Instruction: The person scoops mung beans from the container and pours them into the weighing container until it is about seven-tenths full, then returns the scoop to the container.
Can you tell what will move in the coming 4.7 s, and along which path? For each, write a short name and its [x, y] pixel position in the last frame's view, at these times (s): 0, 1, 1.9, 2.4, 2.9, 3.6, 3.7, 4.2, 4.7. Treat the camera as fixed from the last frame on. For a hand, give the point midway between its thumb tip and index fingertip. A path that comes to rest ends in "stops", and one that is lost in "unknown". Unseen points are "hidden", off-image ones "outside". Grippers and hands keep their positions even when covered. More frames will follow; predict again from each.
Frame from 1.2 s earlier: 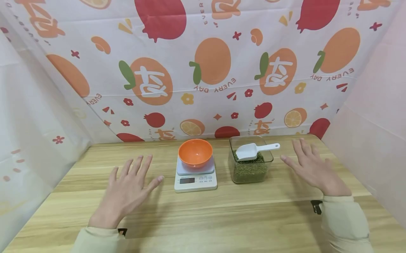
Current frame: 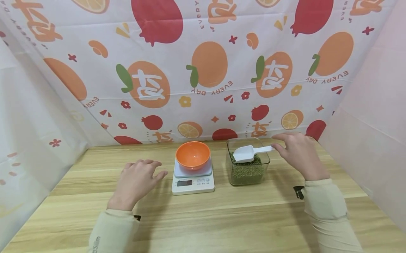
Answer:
left hand: [152, 170] [164, 178] [164, 188] stops
right hand: [262, 142] [248, 148] [245, 152] [246, 152] [246, 155] [246, 156] [246, 155] [247, 153] [250, 150]

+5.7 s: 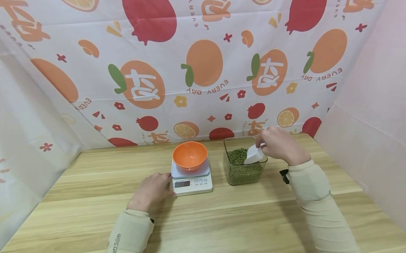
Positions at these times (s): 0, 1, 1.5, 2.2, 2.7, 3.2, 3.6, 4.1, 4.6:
white plastic scoop: [255, 153] [253, 158] [250, 158] [247, 160] [244, 162] [244, 162] [244, 164] stops
right hand: [251, 146] [247, 151] [244, 151] [238, 153] [237, 154] [237, 155] [238, 157] stops

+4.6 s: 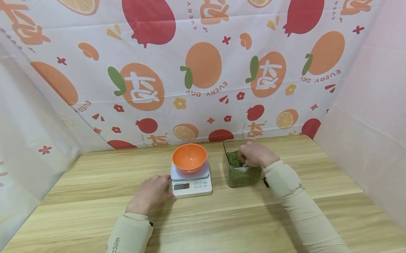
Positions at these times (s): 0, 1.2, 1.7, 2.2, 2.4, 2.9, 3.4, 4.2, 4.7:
white plastic scoop: [245, 167] [243, 166] [241, 166] [241, 165] [241, 164] [241, 162] [240, 160] [240, 156] [241, 154]

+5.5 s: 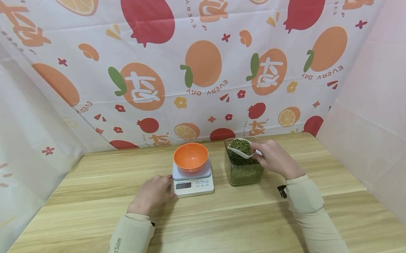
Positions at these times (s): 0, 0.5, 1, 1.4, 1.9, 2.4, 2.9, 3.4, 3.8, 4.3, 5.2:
white plastic scoop: [243, 150] [244, 150] [242, 148] [238, 144] [234, 143] [228, 143] [220, 143] [214, 144] [210, 144] [208, 144] [204, 151]
right hand: [243, 156] [244, 156] [243, 155] [239, 151] [235, 149] [229, 149] [221, 148] [215, 149] [211, 150] [207, 150] [201, 154]

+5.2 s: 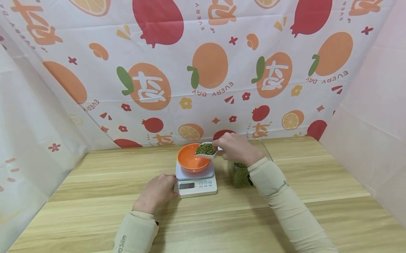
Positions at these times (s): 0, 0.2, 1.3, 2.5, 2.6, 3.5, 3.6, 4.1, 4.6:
white plastic scoop: [209, 151] [208, 152] [208, 144] [208, 140] [208, 140] [210, 139] [212, 137] [217, 134] [223, 133]
right hand: [206, 155] [205, 155] [205, 145] [210, 137] [210, 137] [209, 140] [210, 140] [216, 138] [220, 138]

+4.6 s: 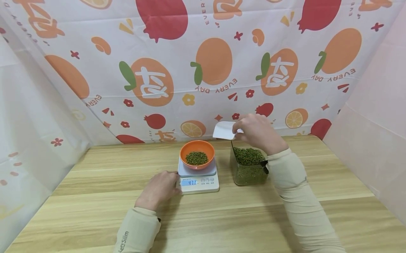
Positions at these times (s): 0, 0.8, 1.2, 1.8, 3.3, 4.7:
white plastic scoop: [226, 131] [232, 135] [236, 136] [242, 137] [252, 146] [256, 157]
right hand: [223, 136] [230, 139] [234, 139] [241, 139] [250, 147] [253, 155]

